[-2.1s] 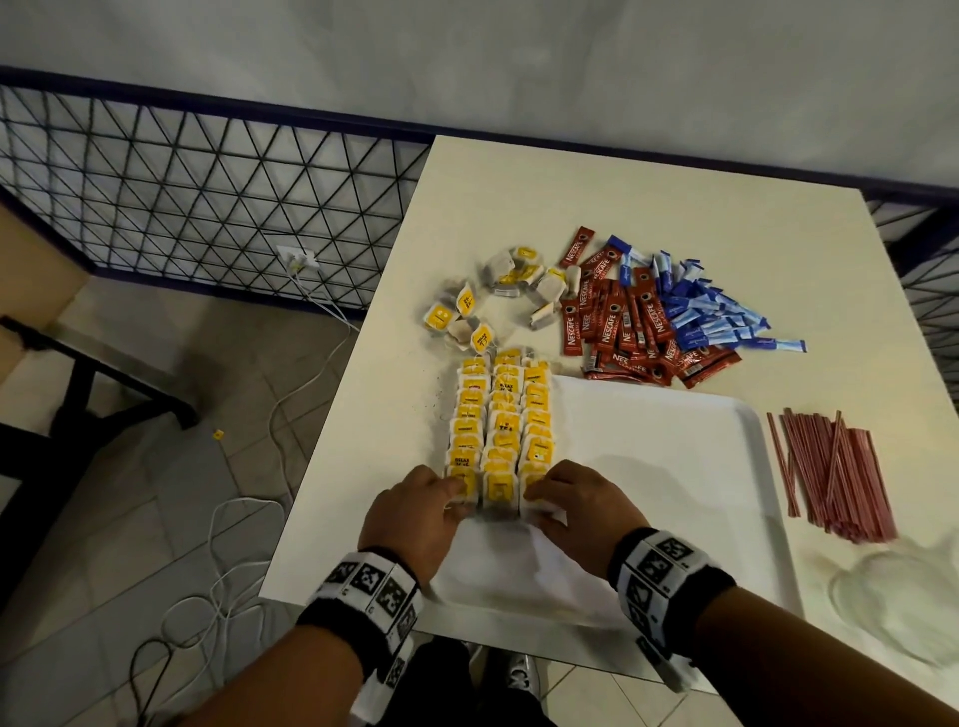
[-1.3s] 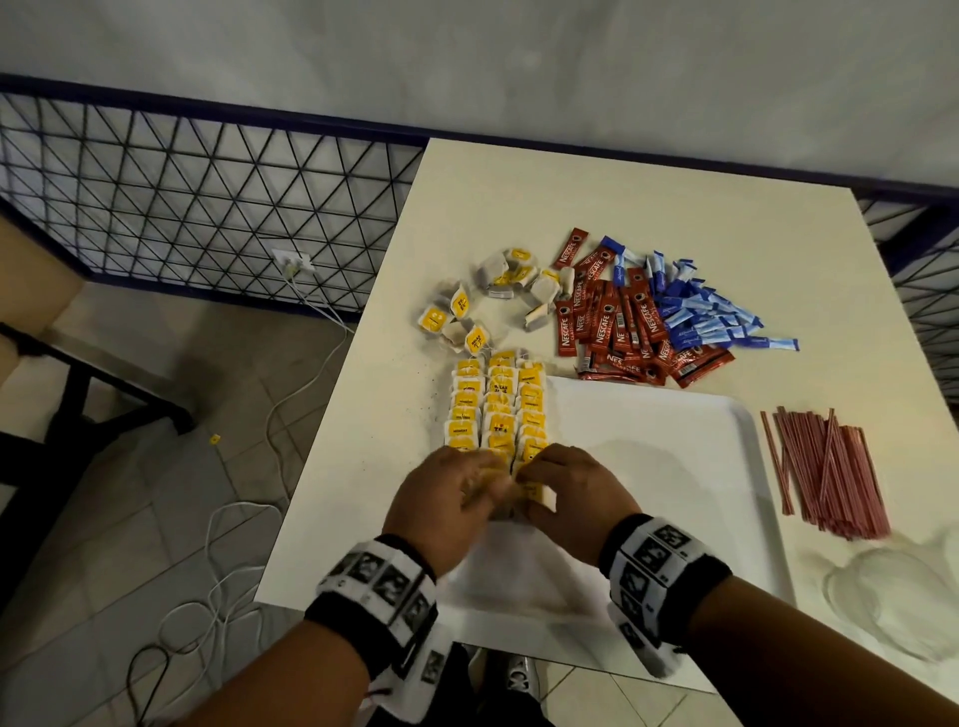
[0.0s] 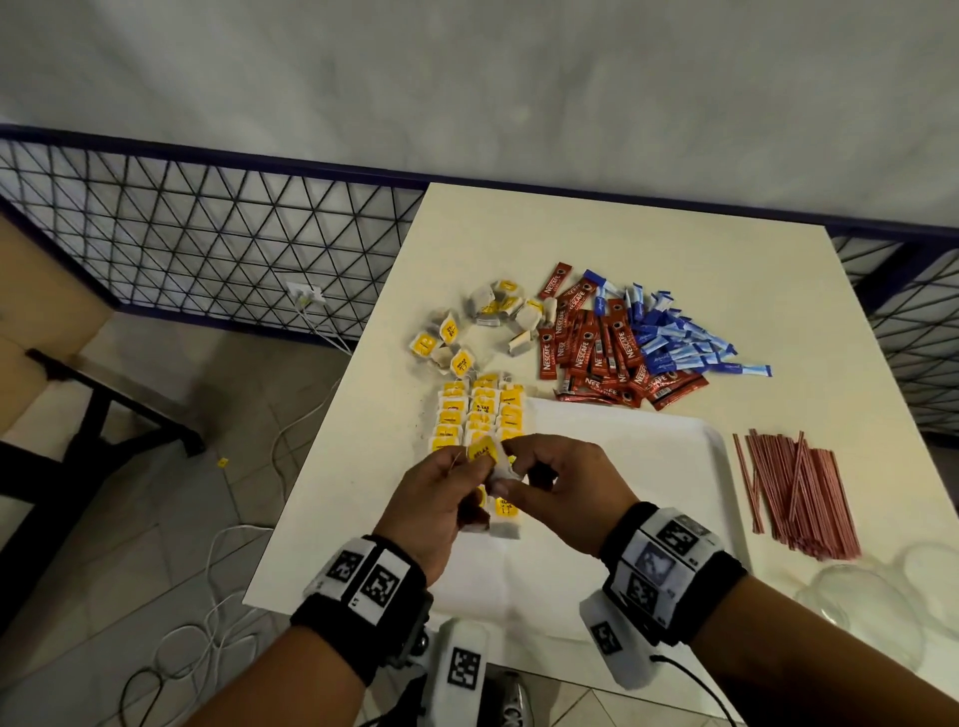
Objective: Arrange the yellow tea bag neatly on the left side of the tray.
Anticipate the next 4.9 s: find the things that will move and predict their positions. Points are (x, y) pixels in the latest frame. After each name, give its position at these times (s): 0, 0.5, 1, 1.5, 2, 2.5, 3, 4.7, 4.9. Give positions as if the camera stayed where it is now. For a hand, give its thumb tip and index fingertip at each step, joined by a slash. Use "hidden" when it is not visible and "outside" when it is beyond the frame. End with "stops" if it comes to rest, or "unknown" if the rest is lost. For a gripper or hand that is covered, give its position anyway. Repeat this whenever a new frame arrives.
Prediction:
yellow tea bag: (485, 453) (487, 455) (426, 515) (436, 514) hidden hidden hidden hidden hidden
yellow tea bag: hidden hidden hidden hidden (416, 497) (452, 486) (460, 475) (476, 513) (477, 514)
left hand: (497, 462)/(496, 467) (496, 466)/(481, 484) (421, 520)/(418, 524) (422, 511)/(408, 520) (367, 447)/(425, 463) (412, 439)/(458, 446) (457, 487)/(460, 486) (475, 535)/(484, 517) (470, 532)/(475, 528)
right hand: (494, 486)/(517, 488) (502, 446)/(506, 455) (512, 514)/(504, 499) (496, 525)/(492, 513) (472, 504)/(466, 485) (463, 487)/(456, 480) (473, 467)/(475, 484) (497, 521)/(493, 511) (502, 522)/(495, 509)

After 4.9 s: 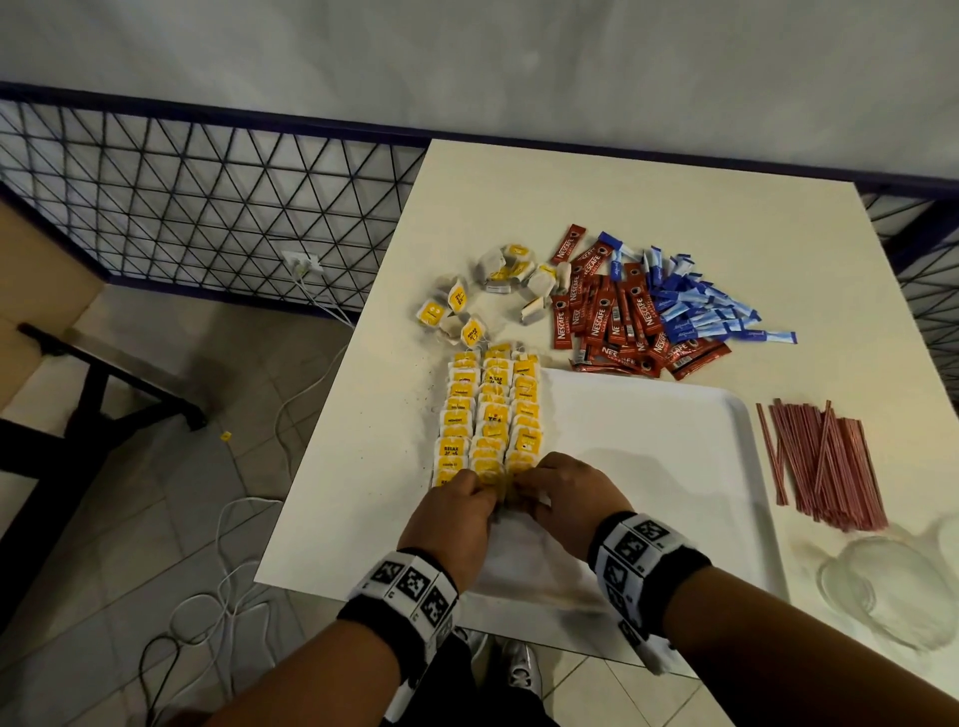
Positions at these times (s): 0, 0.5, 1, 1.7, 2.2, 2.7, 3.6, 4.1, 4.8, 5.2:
bunch of yellow tea bags: (453, 313) (453, 313) hidden hidden hidden hidden (433, 465) (405, 491) (402, 512) (413, 513)
yellow tea bag: hidden hidden hidden hidden hidden hidden (533, 433) (524, 502) stops
left hand: (486, 507)/(491, 502) (488, 440)/(477, 413) unknown
right hand: (520, 497)/(511, 484) (553, 502)/(543, 484) unknown

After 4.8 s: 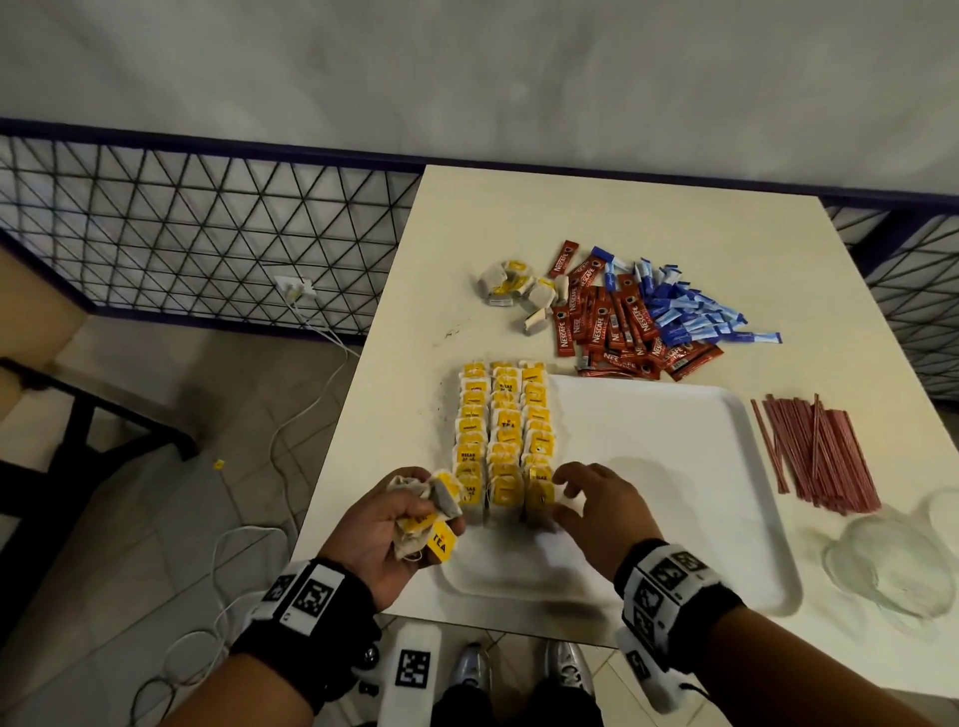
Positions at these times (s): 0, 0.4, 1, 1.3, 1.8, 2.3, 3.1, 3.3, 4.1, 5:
bunch of yellow tea bags: (427, 517) (442, 517) (468, 491) (472, 489) (477, 464) (444, 477) (411, 507) (414, 506) (420, 508) (434, 508)
yellow tea bag: hidden hidden hidden hidden (496, 470) (550, 493) (504, 511) (506, 517) (502, 509) hidden
left hand: (433, 509)/(433, 493) (447, 499)/(454, 499) (458, 460)/(475, 451) (467, 454)/(480, 446) (476, 432)/(492, 427) (438, 449)/(457, 446) (410, 481)/(418, 472) (411, 479)/(421, 473) (417, 482)/(427, 474) (427, 451)/(449, 459)
right hand: (549, 503)/(552, 485) (543, 503)/(534, 495) (497, 509)/(495, 473) (510, 463)/(496, 460) (504, 457)/(498, 417) (550, 482)/(551, 486) (508, 492)/(511, 493) (515, 491)/(517, 484) (507, 546)/(506, 529) (444, 489)/(433, 481)

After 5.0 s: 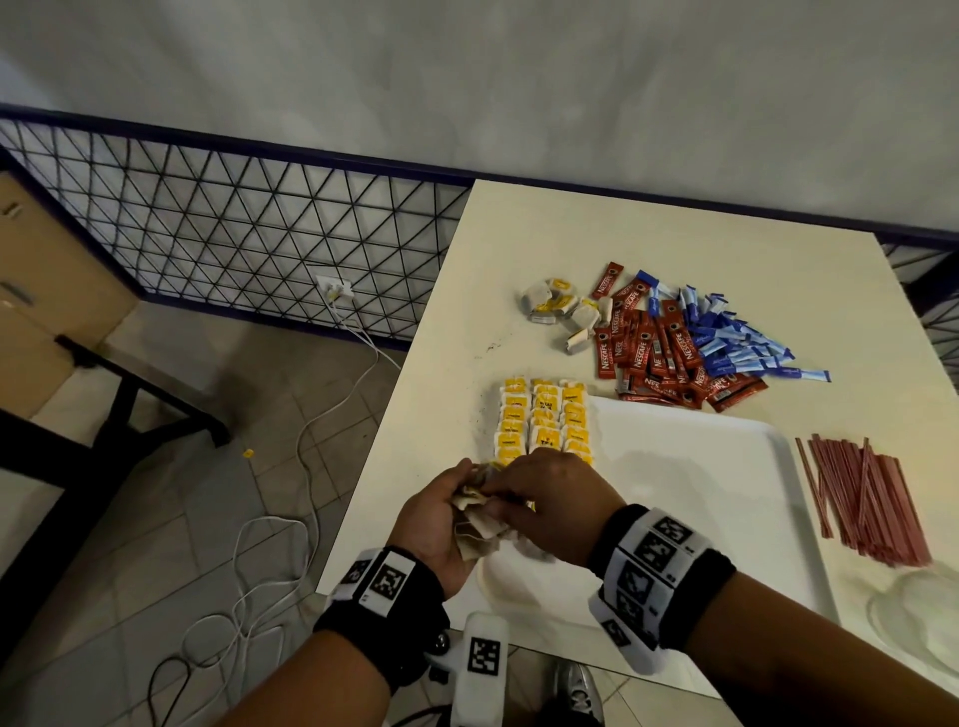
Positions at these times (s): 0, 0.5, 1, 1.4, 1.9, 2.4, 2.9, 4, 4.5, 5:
bunch of yellow tea bags: (477, 520) (485, 512) (458, 469) (476, 462) (470, 520) (475, 527) (490, 532) hidden (485, 517) (498, 498)
yellow tea bag: hidden (493, 473) (512, 448) (503, 447) (499, 520) (503, 525) (508, 525) (508, 519) (513, 523) (519, 529)
left hand: (473, 464)/(494, 473) (482, 468)/(503, 473) (482, 473)/(487, 465) (508, 457)/(506, 468) (503, 525)/(491, 527) (510, 532)/(489, 534) (503, 536)/(507, 508) (507, 528)/(509, 507) (498, 467)/(495, 483) (491, 437)/(517, 464)
right hand: (490, 503)/(477, 493) (500, 478)/(498, 492) (522, 420)/(549, 451) (501, 449)/(506, 428) (541, 509)/(534, 507) (553, 560)/(541, 553) (562, 562)/(549, 550) (540, 537)/(534, 527) (536, 504)/(525, 474) (526, 491)/(513, 488)

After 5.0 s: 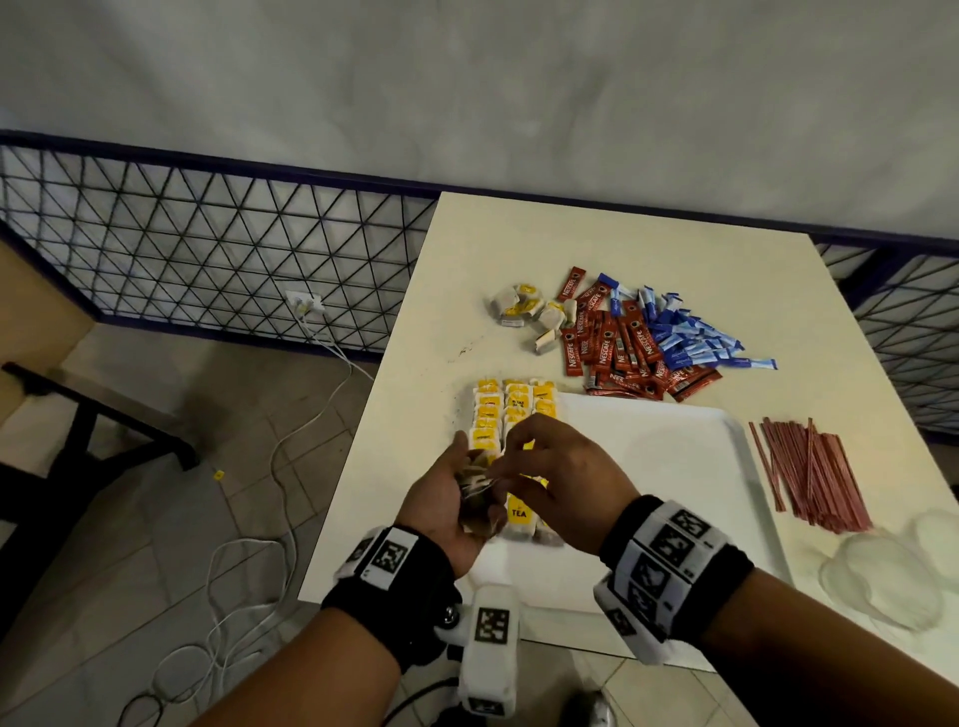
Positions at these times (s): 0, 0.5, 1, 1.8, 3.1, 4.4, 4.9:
bunch of yellow tea bags: (475, 490) (479, 470) (523, 534) hidden (502, 519) hidden (519, 541)
yellow tea bag: hidden (561, 468) (558, 530) (550, 531) hidden hidden hidden
yellow tea bag: hidden hidden hidden hidden (500, 488) (521, 523) (519, 524)
left hand: (466, 432)/(491, 456) (521, 450)/(511, 463) (561, 539)/(550, 539) (526, 524)/(523, 507) (485, 449)/(526, 455) (514, 529)/(507, 532) (531, 533)/(532, 510)
right hand: (500, 478)/(488, 477) (562, 441)/(550, 441) (559, 509)/(550, 513) (554, 511)/(556, 501) (520, 507)/(504, 500) (552, 535)/(540, 525) (554, 535)/(542, 517)

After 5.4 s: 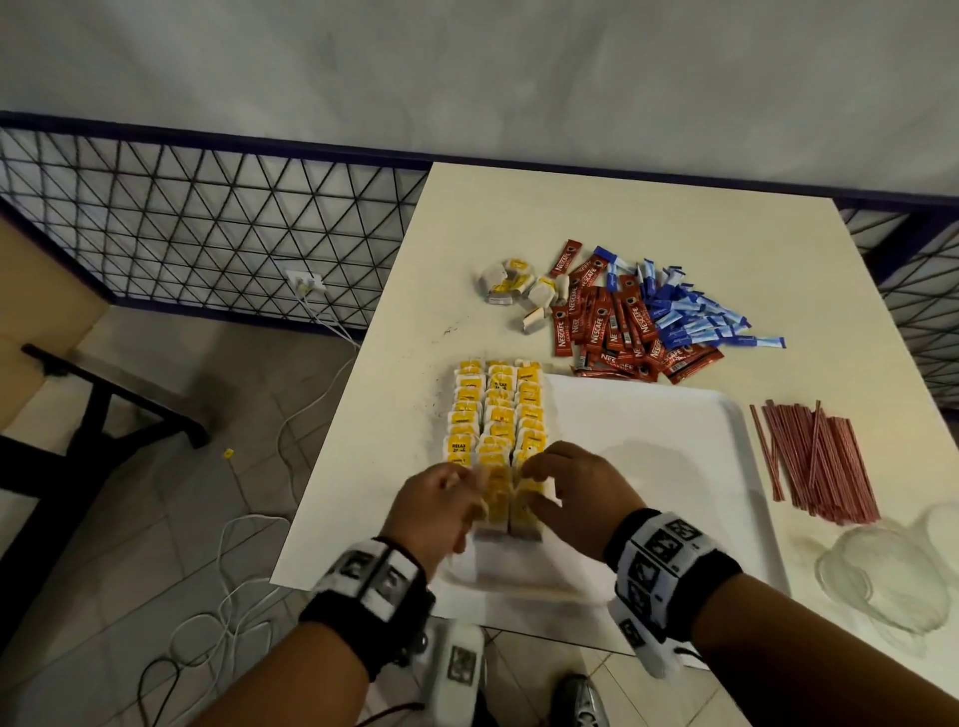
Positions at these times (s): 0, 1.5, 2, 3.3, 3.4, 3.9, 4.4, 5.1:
bunch of yellow tea bags: (451, 481) (431, 518) (436, 535) (426, 454) (448, 479) (469, 493) (479, 518) (455, 541)
yellow tea bag: hidden hidden hidden hidden hidden (477, 474) (515, 509) (523, 529)
left hand: (487, 464)/(482, 489) (455, 510)/(446, 515) (453, 537)/(459, 504) (452, 442)/(448, 447) (438, 422)/(454, 451) (450, 432)/(496, 451) (519, 517)/(511, 541) (478, 534)/(467, 524)
right hand: (524, 491)/(515, 474) (494, 520)/(484, 510) (493, 545)/(483, 532) (543, 453)/(547, 438) (522, 450)/(514, 432) (485, 464)/(479, 456) (506, 479)/(508, 483) (531, 506)/(524, 510)

